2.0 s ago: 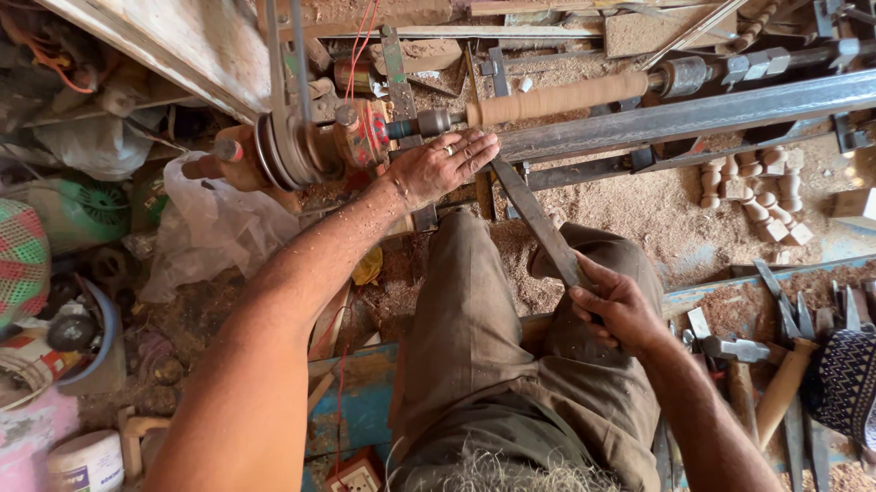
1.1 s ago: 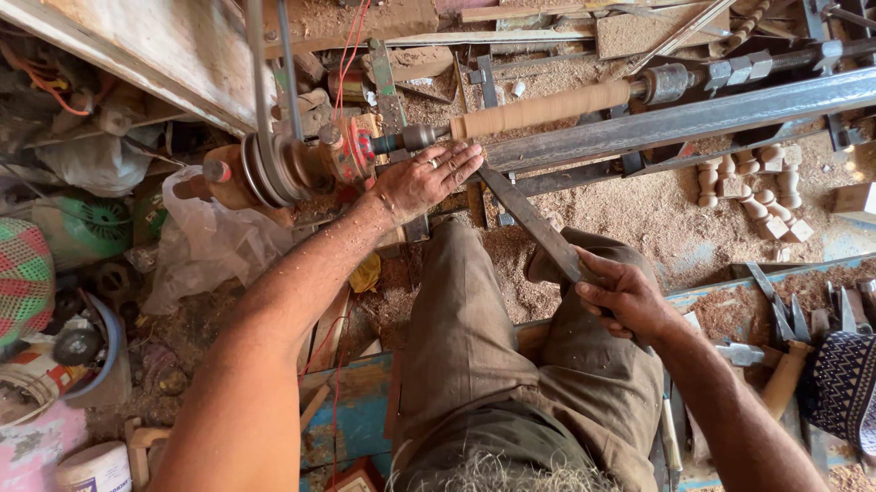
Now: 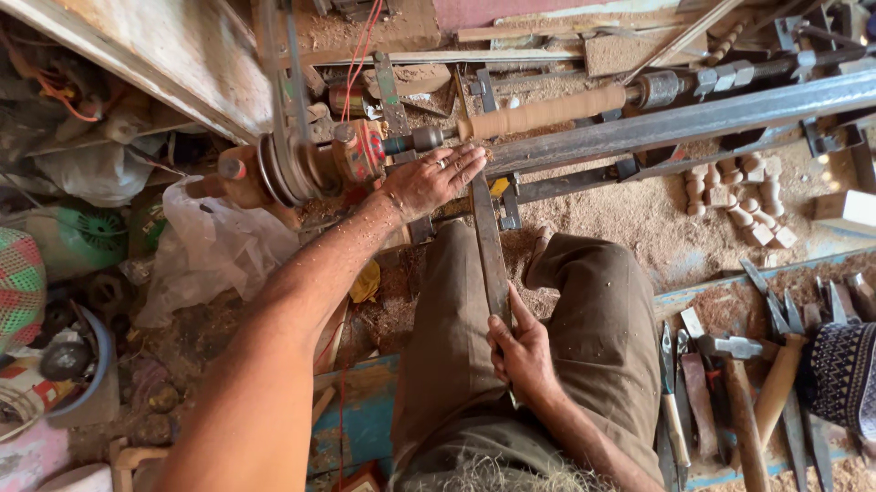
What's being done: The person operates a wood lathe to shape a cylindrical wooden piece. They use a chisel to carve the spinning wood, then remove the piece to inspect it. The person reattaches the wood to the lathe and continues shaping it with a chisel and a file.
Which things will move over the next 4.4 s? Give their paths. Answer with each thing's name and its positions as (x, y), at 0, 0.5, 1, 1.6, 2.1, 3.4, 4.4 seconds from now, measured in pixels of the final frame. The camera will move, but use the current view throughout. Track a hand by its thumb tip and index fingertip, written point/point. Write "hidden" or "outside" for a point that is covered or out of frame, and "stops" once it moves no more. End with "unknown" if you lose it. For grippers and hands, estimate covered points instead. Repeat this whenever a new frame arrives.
long flat steel chisel: (491, 257) (494, 260) (497, 259) (510, 255) (523, 246) (492, 256) (483, 252)
right hand: (492, 323)/(510, 284) (493, 325)/(510, 286) (496, 325)/(513, 285) (521, 319)/(529, 279) (545, 309)/(546, 267) (503, 321)/(518, 278) (489, 322)/(508, 282)

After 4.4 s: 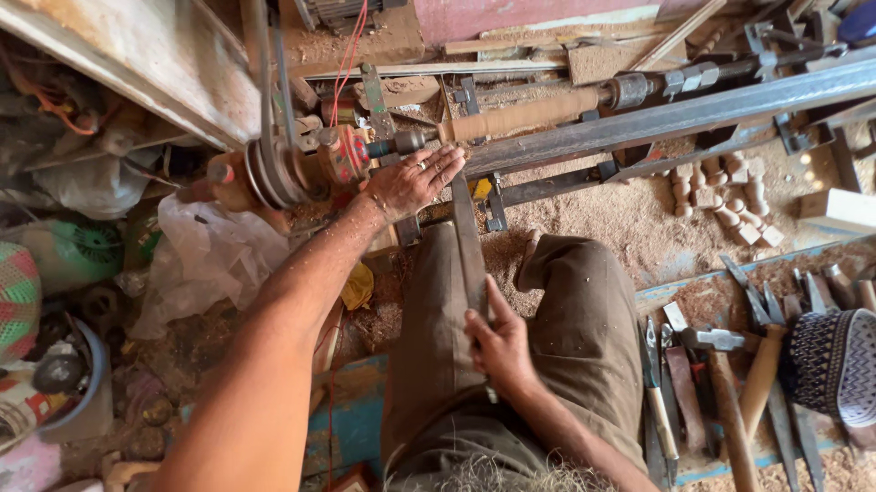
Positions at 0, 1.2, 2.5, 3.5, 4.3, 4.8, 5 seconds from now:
long flat steel chisel: (469, 253) (603, 391) (605, 398) hidden hidden hidden hidden
red and black handled chisel: hidden (728, 371) (728, 371) (687, 393) (476, 217) stops
left hand: (436, 178)/(462, 160) (537, 118)/(506, 108) (509, 279)/(508, 274) (501, 269)/(495, 253) (475, 192)/(483, 171) stops
right hand: (473, 318)/(492, 279) (620, 458)/(631, 479) (663, 460)/(667, 483) (664, 397)/(665, 385) (475, 232)/(481, 200) (474, 236)/(483, 205) (478, 237)/(487, 207)

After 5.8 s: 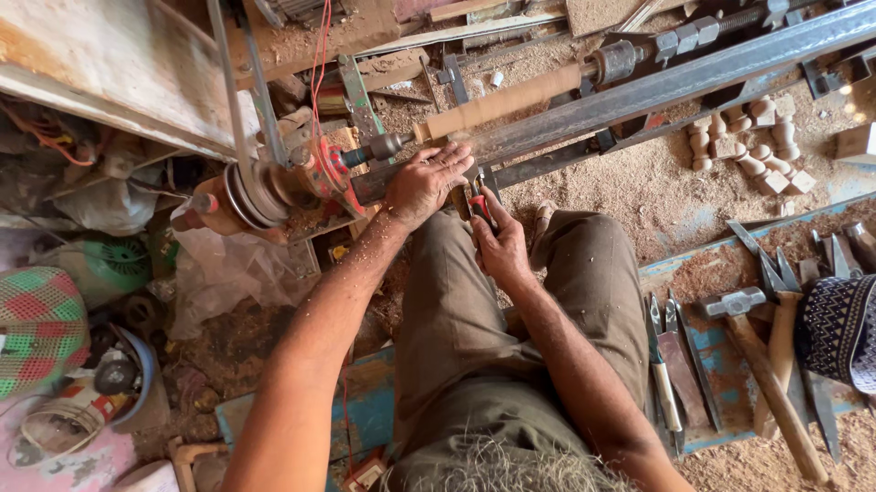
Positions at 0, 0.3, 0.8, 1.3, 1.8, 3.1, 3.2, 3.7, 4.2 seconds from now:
red and black handled chisel: (479, 201) (481, 199) (488, 193) (498, 190) (487, 198) (486, 197) (489, 196) (496, 192) (515, 185)
left hand: (466, 181)/(472, 158) (468, 178)/(475, 156) (477, 173)/(486, 153) (483, 174)/(493, 151) (472, 178)/(478, 158) (473, 171)/(479, 165) (475, 171)/(481, 164) (488, 159)/(494, 150) (507, 160)/(511, 145)
right hand: (474, 220)/(484, 187) (477, 218)/(488, 186) (486, 213)/(496, 182) (494, 213)/(506, 180) (484, 215)/(495, 180) (487, 218)/(496, 183) (490, 216)/(499, 184) (501, 211)/(509, 178) (518, 207)/(525, 174)

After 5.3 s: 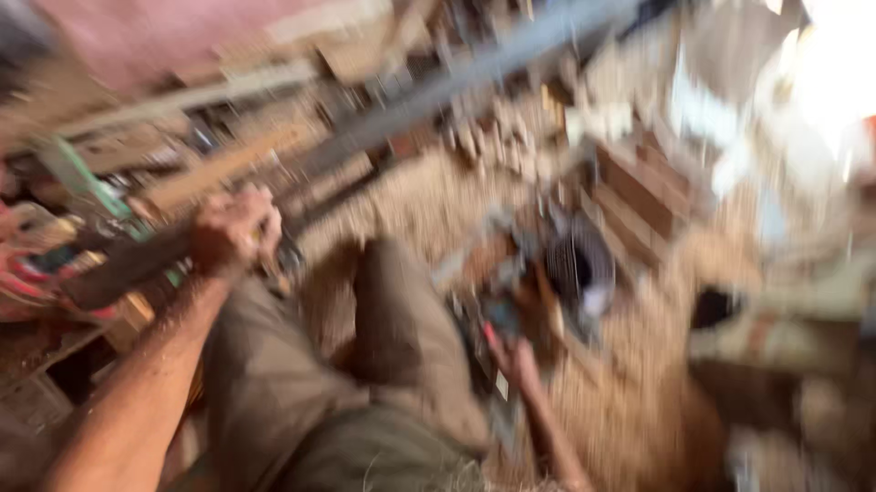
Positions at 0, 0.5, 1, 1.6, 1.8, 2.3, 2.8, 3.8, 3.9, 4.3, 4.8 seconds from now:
wooden-handled hammer: (564, 339) (533, 325) (486, 258) (523, 131) (538, 143) (507, 133) (522, 136) (443, 292) (429, 286) (386, 254) (336, 239)
left hand: (279, 212)/(276, 206) (409, 143)/(414, 93) (430, 129)/(411, 47) (419, 143)/(403, 63) (418, 143)/(407, 61) (415, 146)/(407, 63) (419, 142)/(414, 59) (225, 335)/(174, 320) (139, 326)/(61, 323) (90, 236)/outside (160, 228)/(54, 200)
right hand: (487, 338)/(497, 347) (539, 336)/(551, 329) (484, 259)/(477, 262) (523, 114)/(518, 115) (531, 124)/(533, 122) (516, 123)/(504, 120) (511, 113)/(507, 114) (446, 303)/(464, 295) (422, 295)/(437, 278) (375, 259)/(375, 251) (316, 260)/(324, 234)

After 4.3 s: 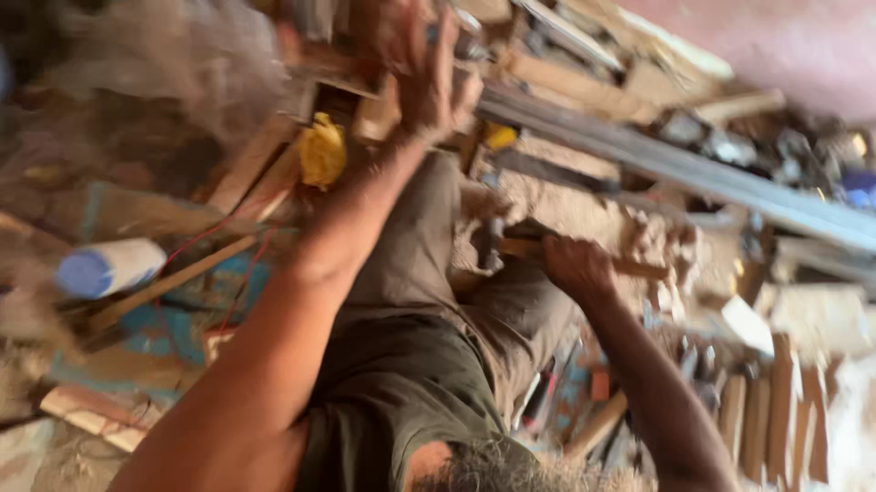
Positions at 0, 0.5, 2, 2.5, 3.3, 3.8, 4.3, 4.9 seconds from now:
wooden-handled hammer: (564, 254) (542, 204) (538, 205) (543, 244) (540, 186) (541, 191) (575, 330) (599, 405)
left hand: (475, 48)/outside (503, 87)/(494, 6) (496, 100)/(498, 56) (512, 114)/(547, 104) (516, 121)/(530, 83) (516, 132)/(535, 86) (510, 151)/(511, 142) (479, 209)/(477, 196)
right hand: (549, 248)/(555, 243) (510, 203)/(533, 193) (525, 205)/(542, 209) (513, 246)/(535, 230) (516, 192)/(545, 198) (517, 193)/(548, 202) (567, 326)/(566, 351) (576, 394)/(580, 405)

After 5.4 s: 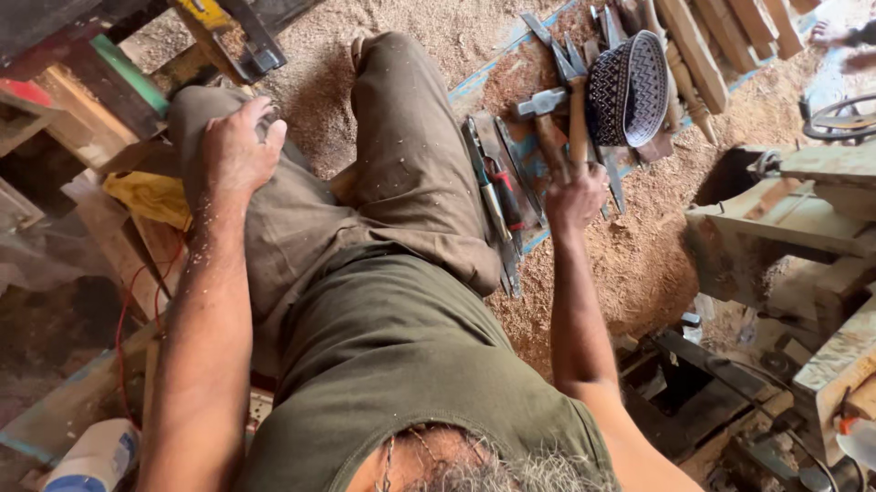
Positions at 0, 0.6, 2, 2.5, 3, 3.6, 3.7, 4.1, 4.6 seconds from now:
red and black handled chisel: (500, 180) (500, 180) (220, 28) (233, 21) (245, 14) (246, 10) (246, 11) (247, 10) (256, 5)
left hand: (283, 121)/(267, 97) (295, 124)/(281, 99) (192, 2)/outside outside outside outside outside outside outside
right hand: (549, 166)/(565, 164) (499, 248)/(524, 236) (245, 68)/(227, 9) (251, 59)/(238, 7) (267, 51)/outside (261, 47)/outside (262, 47)/outside (266, 46)/outside (273, 38)/outside

